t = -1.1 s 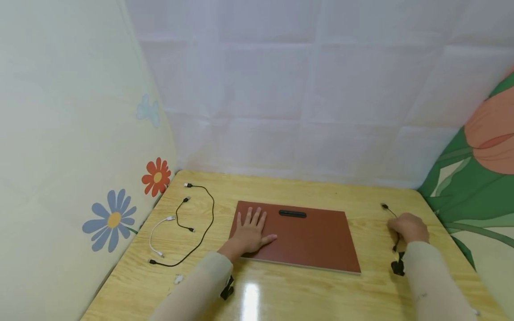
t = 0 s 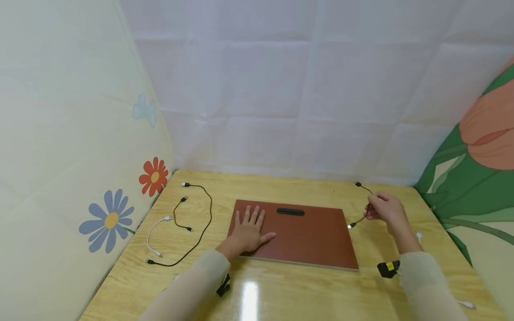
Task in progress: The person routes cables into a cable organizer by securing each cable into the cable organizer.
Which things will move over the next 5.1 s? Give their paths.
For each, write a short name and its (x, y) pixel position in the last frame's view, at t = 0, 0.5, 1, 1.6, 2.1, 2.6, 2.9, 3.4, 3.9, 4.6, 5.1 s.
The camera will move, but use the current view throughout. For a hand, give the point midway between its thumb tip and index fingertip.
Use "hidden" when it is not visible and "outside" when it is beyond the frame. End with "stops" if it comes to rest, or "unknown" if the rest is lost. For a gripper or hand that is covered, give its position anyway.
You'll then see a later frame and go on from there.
short black cable: (369, 206) (356, 206) (337, 209) (318, 213) (310, 217) (312, 225) (307, 226) (304, 229) stops
right hand: (373, 202) (359, 203) (342, 205) (322, 207) (313, 213) (310, 224) (309, 230) (309, 239) (310, 239) (309, 242) (309, 243)

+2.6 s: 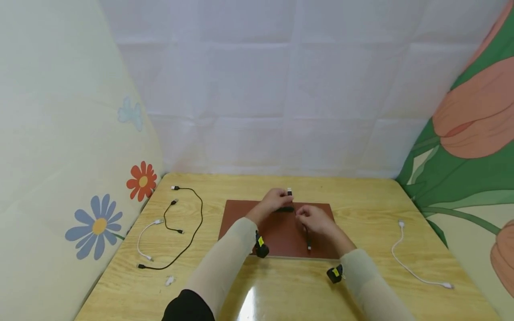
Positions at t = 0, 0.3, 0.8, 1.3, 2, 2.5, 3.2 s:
short black cable: (301, 220) (296, 222) (294, 224) (294, 224) (294, 226) stops
left hand: (294, 200) (291, 203) (291, 208) (292, 209) (292, 205) (293, 205) (276, 210)
right hand: (299, 219) (299, 225) (299, 234) (300, 234) (299, 237) stops

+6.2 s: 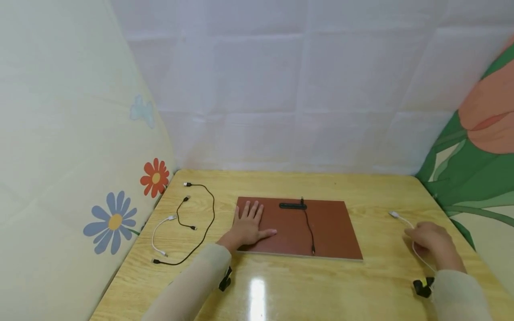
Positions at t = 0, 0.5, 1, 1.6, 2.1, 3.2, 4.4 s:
long white cable: hidden (418, 247) (390, 229) (357, 216) (342, 217) (322, 212) (298, 208)

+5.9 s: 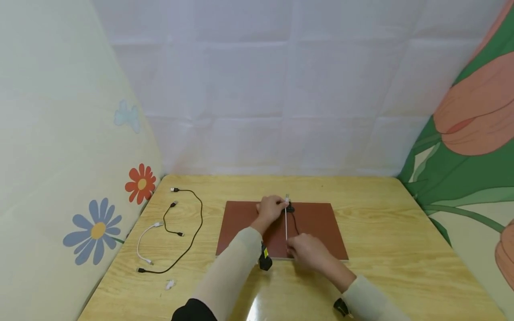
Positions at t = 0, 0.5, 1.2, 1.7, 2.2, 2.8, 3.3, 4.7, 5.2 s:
long white cable: (287, 236) (287, 238) (286, 241) (287, 242) (288, 243) (283, 246) stops
left hand: (290, 204) (290, 205) (288, 205) (287, 205) (287, 205) (270, 210) (227, 222) (166, 209) (163, 219)
right hand: (292, 257) (292, 259) (292, 265) (293, 278) (293, 281) (308, 254) (312, 222) stops

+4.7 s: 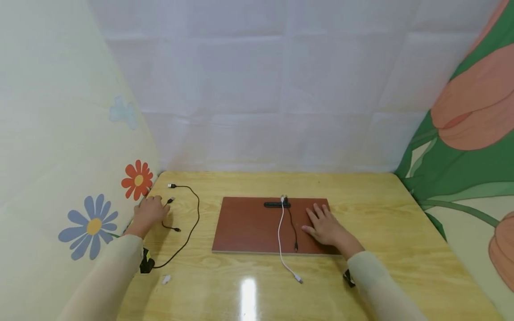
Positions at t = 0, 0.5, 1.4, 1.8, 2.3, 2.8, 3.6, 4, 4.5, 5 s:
short black cable: (163, 221) (163, 220) (165, 221) (173, 208) (178, 197) (198, 199) (234, 210) (250, 211) (257, 211) (263, 216)
left hand: (163, 205) (160, 215) (162, 220) (166, 199) (174, 181) (205, 184) (243, 196) (258, 197) (267, 198) (272, 205)
right hand: (309, 220) (308, 220) (307, 220) (307, 220) (307, 220) (307, 219) (294, 207) (269, 192) (267, 187) (272, 192)

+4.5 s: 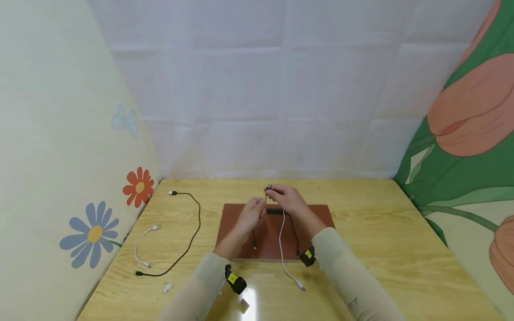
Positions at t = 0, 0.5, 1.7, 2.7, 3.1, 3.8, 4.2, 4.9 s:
short black cable: (259, 216) (265, 220) (274, 224) (276, 226) (276, 227) (276, 228) (276, 229) (278, 232)
left hand: (268, 203) (273, 211) (276, 227) (277, 237) (278, 238) (277, 245) (277, 248) (271, 253)
right hand: (268, 193) (273, 198) (279, 206) (279, 206) (280, 207) (278, 207) (279, 205) (294, 202)

